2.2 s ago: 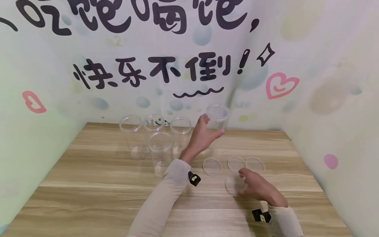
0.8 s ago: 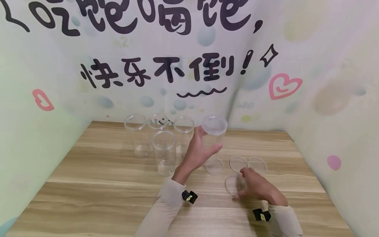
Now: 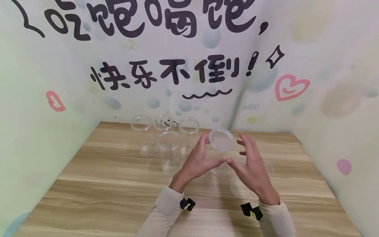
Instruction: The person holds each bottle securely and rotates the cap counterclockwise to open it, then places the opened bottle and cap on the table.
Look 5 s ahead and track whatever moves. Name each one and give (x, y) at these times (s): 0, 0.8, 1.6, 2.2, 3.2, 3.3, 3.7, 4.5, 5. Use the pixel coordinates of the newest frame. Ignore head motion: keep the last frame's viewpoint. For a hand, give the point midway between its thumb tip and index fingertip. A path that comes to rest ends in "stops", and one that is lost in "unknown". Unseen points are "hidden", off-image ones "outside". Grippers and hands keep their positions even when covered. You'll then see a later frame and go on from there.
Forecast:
clear plastic jar: (216, 151) (216, 155) (215, 157) (212, 158) (212, 156) (212, 156) (211, 157) stops
clear round plastic lid: (222, 140) (225, 147) (225, 150) (221, 153) (223, 150) (224, 150) stops
left hand: (218, 146) (217, 153) (217, 156) (214, 157) stops
right hand: (230, 144) (221, 146) (219, 150) (217, 153) (220, 145) (221, 146) (221, 148) (218, 149) (218, 151)

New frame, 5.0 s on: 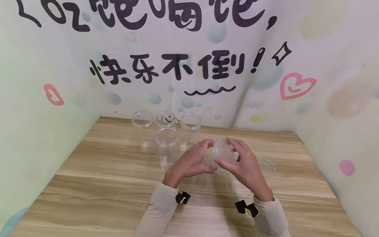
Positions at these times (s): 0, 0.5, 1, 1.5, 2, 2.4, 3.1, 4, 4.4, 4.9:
clear plastic jar: (211, 157) (210, 157) (210, 156) (212, 156) (214, 159) (214, 159) (210, 157) (208, 151) (206, 151) (205, 150)
clear round plastic lid: (224, 151) (224, 152) (223, 150) (227, 151) (230, 153) (230, 153) (229, 153) (231, 149) stops
left hand: (215, 156) (214, 155) (213, 155) (215, 155) (218, 157) (218, 157) (214, 155) (211, 148) (208, 146) (206, 144)
right hand: (221, 150) (220, 149) (220, 149) (225, 144) (226, 148) (225, 149) (223, 149) (228, 148) stops

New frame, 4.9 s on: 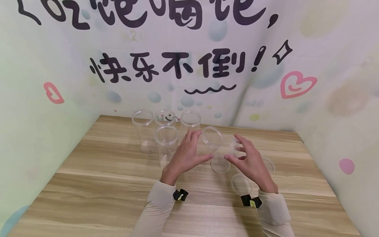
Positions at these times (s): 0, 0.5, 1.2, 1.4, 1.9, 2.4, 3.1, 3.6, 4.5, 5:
clear round plastic lid: (235, 148) (234, 149) (234, 150) (234, 150) (232, 148) (233, 147) (232, 148) (233, 152) (228, 154) (228, 154)
left hand: (207, 143) (203, 143) (203, 144) (201, 144) stops
right hand: (229, 145) (229, 147) (229, 148) (229, 147) (227, 146) (229, 146) (229, 147) (231, 150) (231, 156) (231, 155)

